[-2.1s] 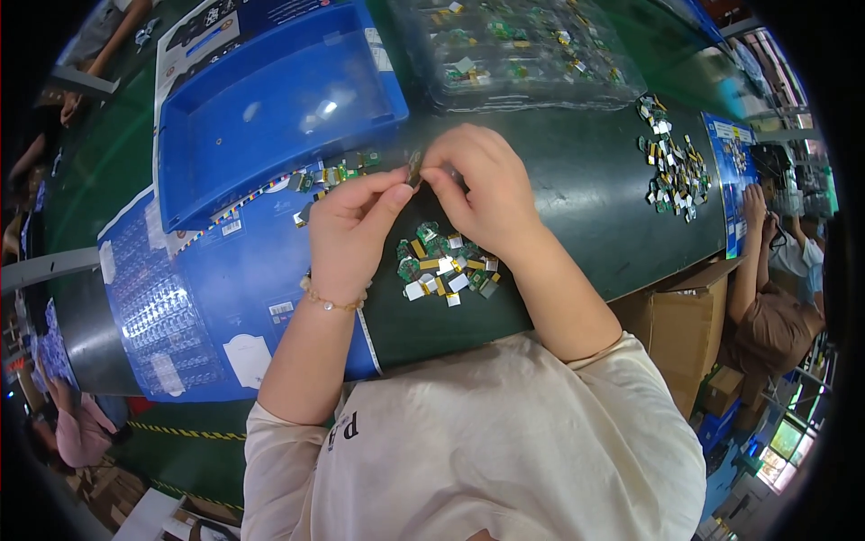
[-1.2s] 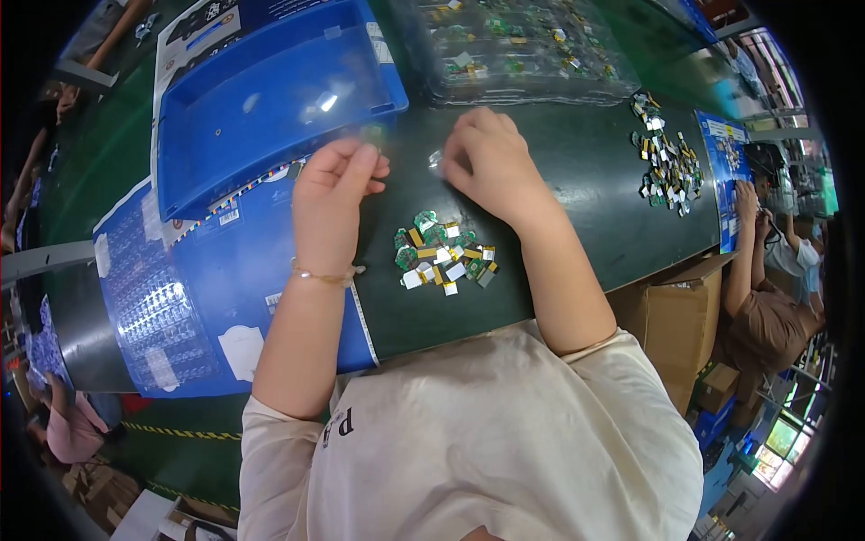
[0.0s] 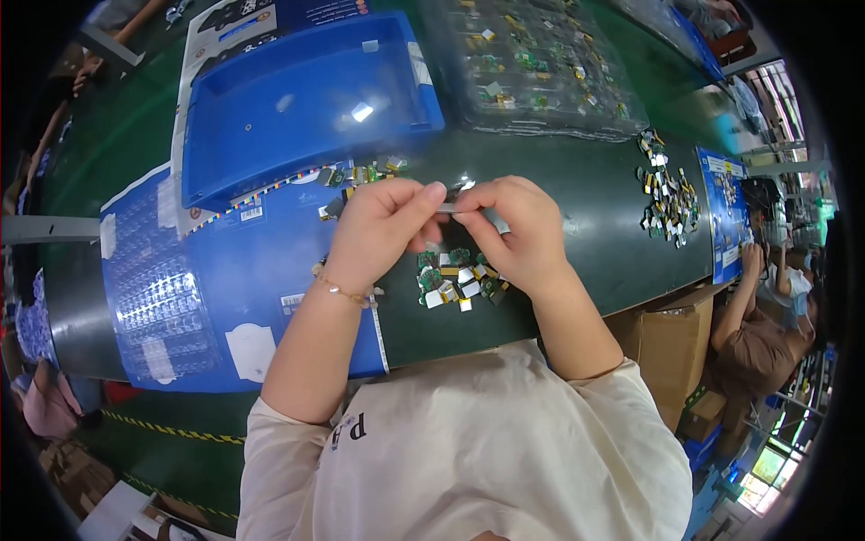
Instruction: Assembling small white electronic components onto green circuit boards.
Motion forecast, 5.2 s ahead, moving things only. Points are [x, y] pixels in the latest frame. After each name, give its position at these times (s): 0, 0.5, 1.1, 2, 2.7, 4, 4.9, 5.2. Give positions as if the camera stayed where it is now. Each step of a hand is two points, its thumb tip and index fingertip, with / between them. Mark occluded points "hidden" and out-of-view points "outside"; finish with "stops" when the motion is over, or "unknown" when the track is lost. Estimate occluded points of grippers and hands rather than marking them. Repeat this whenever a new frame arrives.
green circuit board with white component: [445, 211] [437, 182] [392, 149] [437, 201] [443, 206] [452, 190] stops
left hand: [435, 190]/[436, 221] [424, 177]/[431, 182] [384, 151]/[379, 151] [402, 176]/[424, 175] [393, 160]/[425, 180] [429, 189]/[446, 189] [422, 183]/[438, 184] [424, 183]/[438, 182]
right hand: [465, 213]/[469, 207] [454, 173]/[450, 160] [430, 109]/[434, 103] [458, 204]/[446, 193] [458, 208]/[455, 204] [450, 201]/[456, 200] [445, 196]/[463, 200] [446, 197]/[467, 200]

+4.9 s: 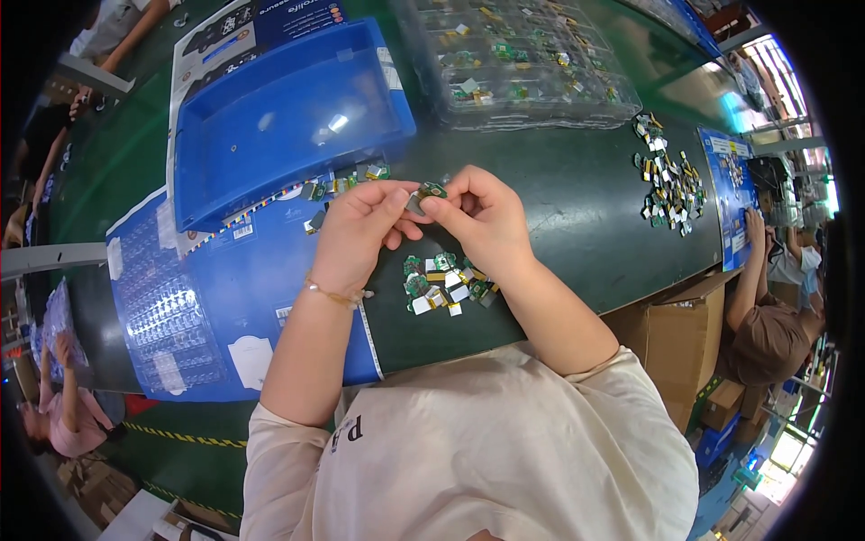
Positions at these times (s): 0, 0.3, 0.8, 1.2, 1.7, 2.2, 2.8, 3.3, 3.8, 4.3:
green circuit board with white component: [428, 195] [428, 195] [429, 194] [435, 189] [436, 186] [426, 179] [425, 180] [384, 179] [379, 195] [379, 195]
left hand: [400, 192]/[418, 191] [402, 191]/[419, 189] [405, 194]/[417, 193] [417, 211]/[419, 203] [410, 204]/[421, 195] [407, 195]/[421, 184] [405, 193]/[413, 179] [366, 172]/[377, 175] [372, 178]/[372, 174] [333, 180]/[337, 163]
right hand: [424, 203]/[444, 206] [426, 203]/[448, 205] [429, 201]/[453, 204] [431, 202]/[448, 195] [436, 204]/[449, 187] [445, 192]/[453, 186] [444, 198]/[449, 196] [466, 194]/[467, 188] [458, 212]/[456, 186] [446, 295]/[440, 269]

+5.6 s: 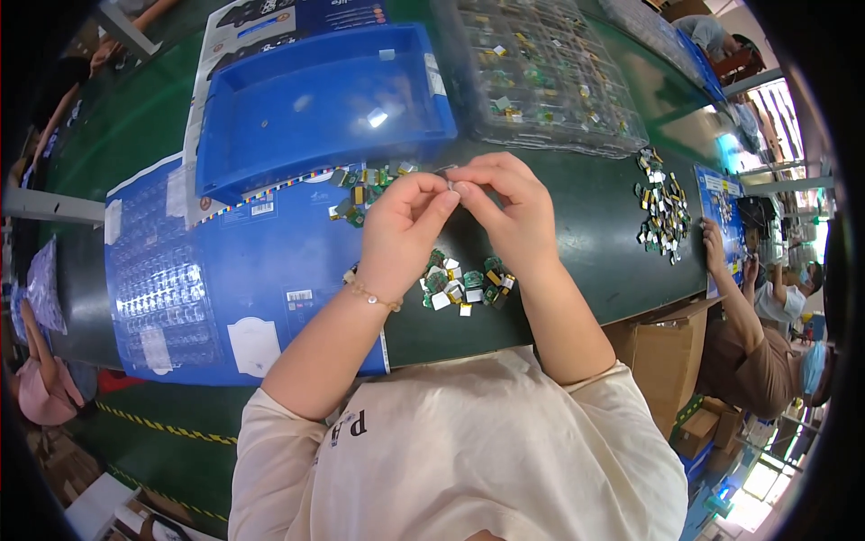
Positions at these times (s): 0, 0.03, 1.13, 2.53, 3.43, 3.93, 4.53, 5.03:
green circuit board with white component: [450, 180] [449, 180] [424, 170] [461, 219] [461, 206] [464, 208] [462, 200] [460, 199]
left hand: [446, 198]/[444, 192] [442, 197]/[440, 190] [414, 177]/[423, 165] [438, 212]/[433, 209] [430, 197]/[445, 192] [441, 210]/[453, 202] [431, 195]/[449, 195] [430, 194]/[447, 191]
right hand: [461, 188]/[454, 171] [456, 187]/[450, 169] [440, 184]/[442, 172] [470, 215]/[461, 211] [472, 210]/[470, 205] [463, 214]/[469, 213] [463, 206]/[468, 206] [460, 206]/[474, 205]

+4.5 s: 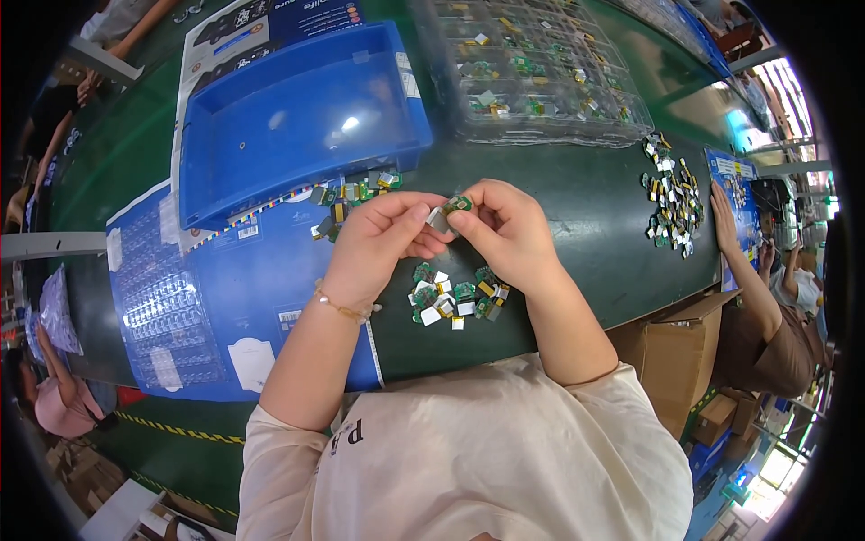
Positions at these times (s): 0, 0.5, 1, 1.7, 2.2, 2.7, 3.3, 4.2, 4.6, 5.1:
green circuit board with white component: [453, 210] [451, 209] [448, 209] [441, 204] [439, 192] [444, 201] [413, 178] hidden hidden hidden
left hand: [419, 207]/[440, 204] [418, 206]/[437, 200] [421, 205]/[438, 199] [428, 222]/[433, 215] [422, 209]/[433, 199] [432, 222]/[440, 208] [408, 196]/[413, 175] [391, 189]/[391, 177] [383, 186]/[389, 175] [404, 192]/[415, 181]
right hand: [453, 217]/[460, 216] [450, 217]/[466, 215] [450, 216]/[470, 216] [448, 217]/[460, 194] [454, 210]/[462, 200] [456, 206]/[463, 204] [478, 196]/[479, 189] [391, 103]/[376, 97] [426, 214]/[410, 195] [444, 303]/[434, 286]

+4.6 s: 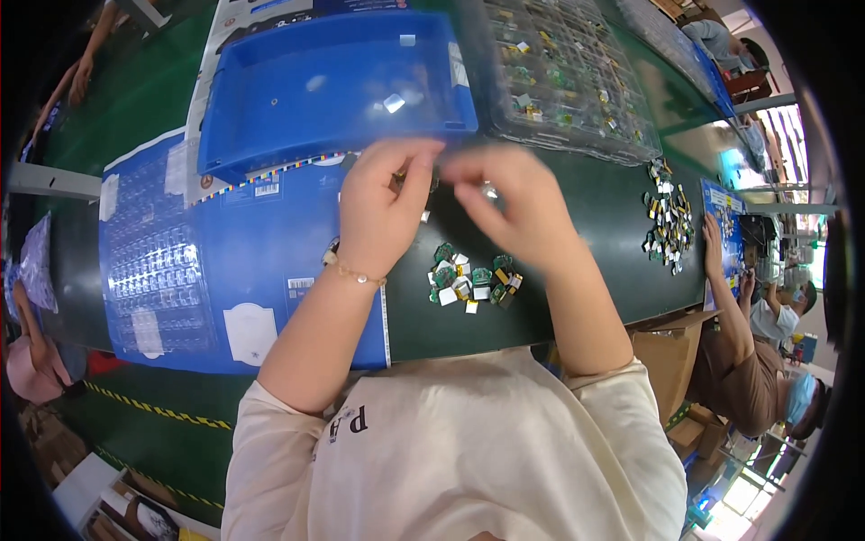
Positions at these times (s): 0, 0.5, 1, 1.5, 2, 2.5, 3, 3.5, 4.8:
green circuit board with white component: hidden [454, 270] [486, 204] [471, 183] [452, 159] [436, 146] [477, 187] [466, 188] [488, 209]
left hand: [426, 161]/[432, 152] [444, 170]/[453, 163] [479, 212]/[470, 211] [462, 188]/[470, 186] [442, 167]/[450, 155] [455, 177]/[457, 151] [492, 216]/[490, 203] [474, 206]/[472, 166] [471, 219]/[474, 188]
right hand: [465, 193]/[454, 172] [458, 287]/[452, 268] [499, 198]/[505, 184] [486, 188]/[485, 170] [471, 175]/[471, 160] [471, 105]/[464, 72] [485, 184]/[479, 174] [482, 195]/[477, 179] [486, 223]/[489, 209]

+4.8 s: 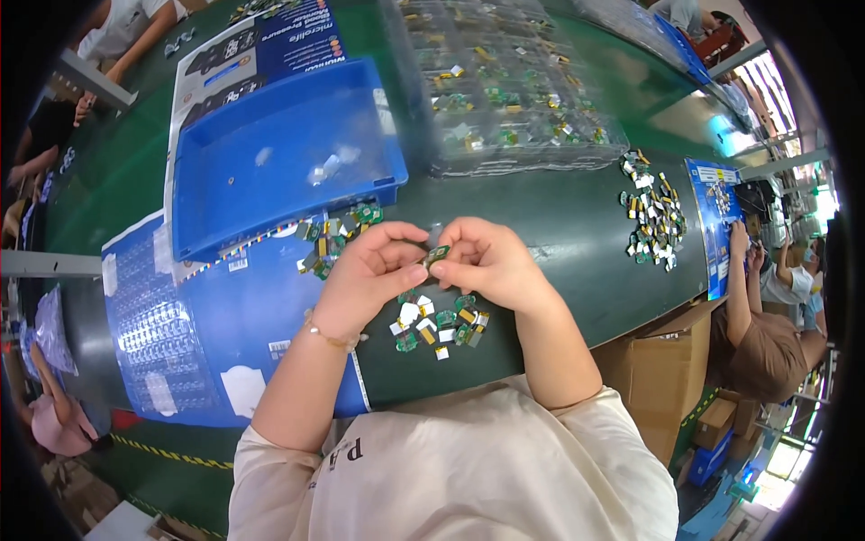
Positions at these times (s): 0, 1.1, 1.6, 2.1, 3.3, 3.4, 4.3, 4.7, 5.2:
green circuit board with white component: [437, 256] [434, 252] [431, 250] [430, 248] [430, 241] [429, 242] [424, 231] [427, 242] [409, 229]
left hand: [419, 270]/[420, 237] [402, 255]/[420, 251] [399, 250]/[419, 244] [399, 249]/[418, 242] [414, 262]/[416, 252] [414, 263]/[419, 253] [406, 255]/[418, 233] [415, 263]/[418, 238] [403, 247]/[403, 222]
right hand: [435, 270]/[438, 255] [431, 261]/[440, 260] [431, 259]/[445, 259] [431, 257]/[447, 254] [429, 252]/[445, 237] [430, 254]/[441, 229] [440, 249]/[448, 242] stops

